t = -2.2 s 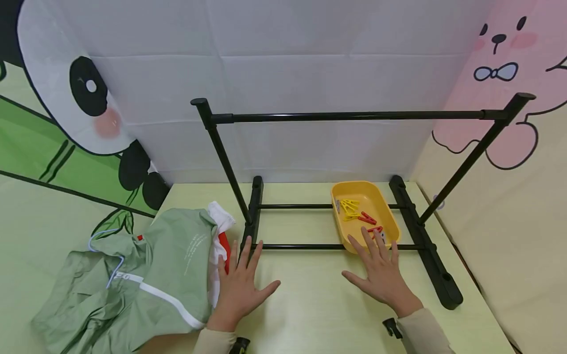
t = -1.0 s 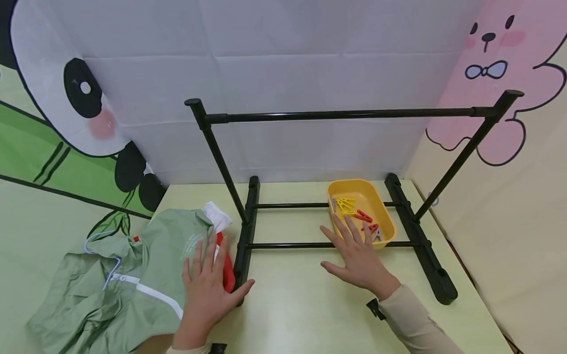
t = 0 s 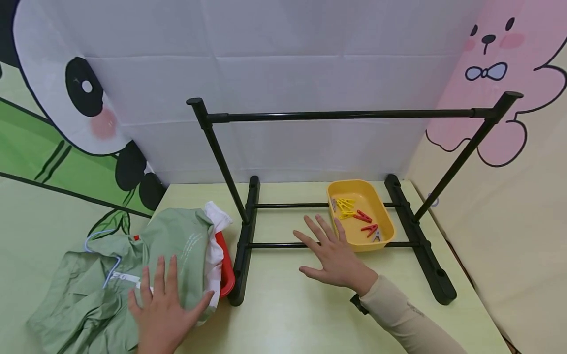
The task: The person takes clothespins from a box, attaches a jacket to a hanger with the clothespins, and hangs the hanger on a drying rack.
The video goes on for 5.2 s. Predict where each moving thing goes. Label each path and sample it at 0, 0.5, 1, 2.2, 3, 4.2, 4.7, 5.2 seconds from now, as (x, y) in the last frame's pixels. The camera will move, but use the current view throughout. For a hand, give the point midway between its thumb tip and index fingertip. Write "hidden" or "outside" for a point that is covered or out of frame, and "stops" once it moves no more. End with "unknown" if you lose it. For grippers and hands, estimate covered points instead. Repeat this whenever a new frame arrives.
green jacket with white zipper: (136, 280) (136, 280) (136, 280) (136, 280) (139, 278) (141, 273) (144, 271) (148, 269)
light blue hanger: (117, 263) (117, 263) (117, 263) (117, 263) (119, 261) (122, 254) (131, 251) (141, 248)
left hand: (186, 273) (157, 284) (133, 294) (109, 316) (101, 314) (99, 315) (94, 313) (92, 313)
right hand: (289, 250) (282, 249) (274, 252) (260, 255) (253, 252) (252, 247) (251, 243) (248, 241)

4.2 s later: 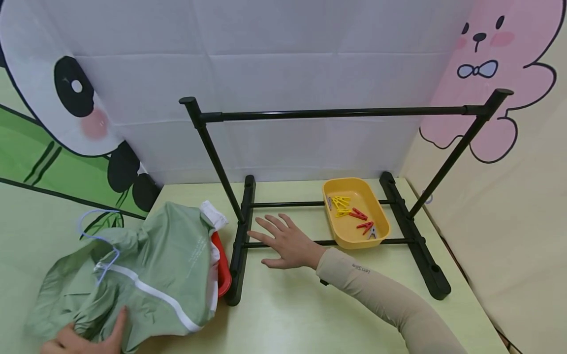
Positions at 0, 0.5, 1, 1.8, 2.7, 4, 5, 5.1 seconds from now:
green jacket with white zipper: (136, 275) (138, 273) (142, 271) (149, 270) (165, 266) (180, 263) (192, 260) (193, 260)
light blue hanger: (116, 256) (124, 253) (135, 249) (149, 245) (172, 240) (187, 223) (199, 210) (201, 210)
left hand: (93, 319) (87, 317) (85, 317) (88, 308) (91, 294) (113, 264) (127, 251) (130, 248)
right hand: (248, 247) (247, 242) (244, 240) (238, 237) (234, 231) (247, 226) (259, 221) (261, 220)

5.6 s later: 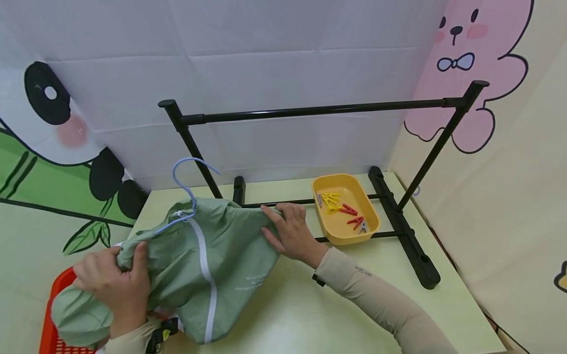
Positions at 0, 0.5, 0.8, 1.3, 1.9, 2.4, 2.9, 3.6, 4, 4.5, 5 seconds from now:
green jacket with white zipper: (188, 265) (190, 266) (191, 267) (194, 267) (198, 265) stops
light blue hanger: (194, 210) (194, 211) (195, 214) (197, 215) (204, 210) stops
left hand: (122, 247) (133, 243) (138, 244) (136, 248) (151, 255) (157, 258) (153, 258) (150, 261) stops
right hand: (256, 219) (254, 218) (255, 217) (257, 215) (262, 211) (263, 210) (264, 211) (265, 213) (266, 215) (278, 210) (292, 202)

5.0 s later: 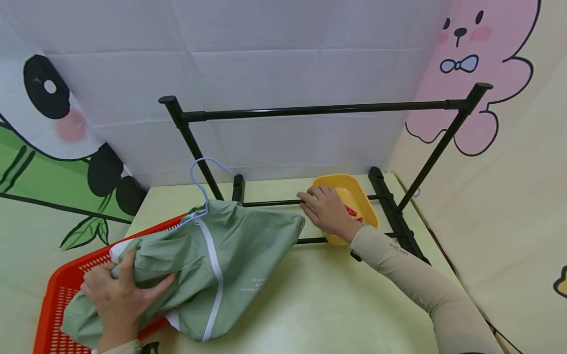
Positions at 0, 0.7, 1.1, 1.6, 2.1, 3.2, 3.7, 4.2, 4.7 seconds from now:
right hand: (291, 201) (307, 194) (310, 192) (315, 191) (319, 191) (320, 196) stops

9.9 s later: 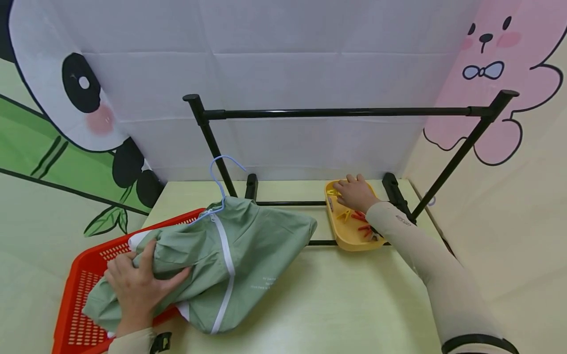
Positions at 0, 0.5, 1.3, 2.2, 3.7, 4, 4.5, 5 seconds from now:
yellow clothespin: (334, 193) (333, 192) (328, 190) (321, 188) (299, 191) (293, 196) (286, 201) (273, 209)
right hand: (330, 194) (330, 193) (321, 191) (313, 189) (295, 192) (290, 196) (285, 200) (273, 207)

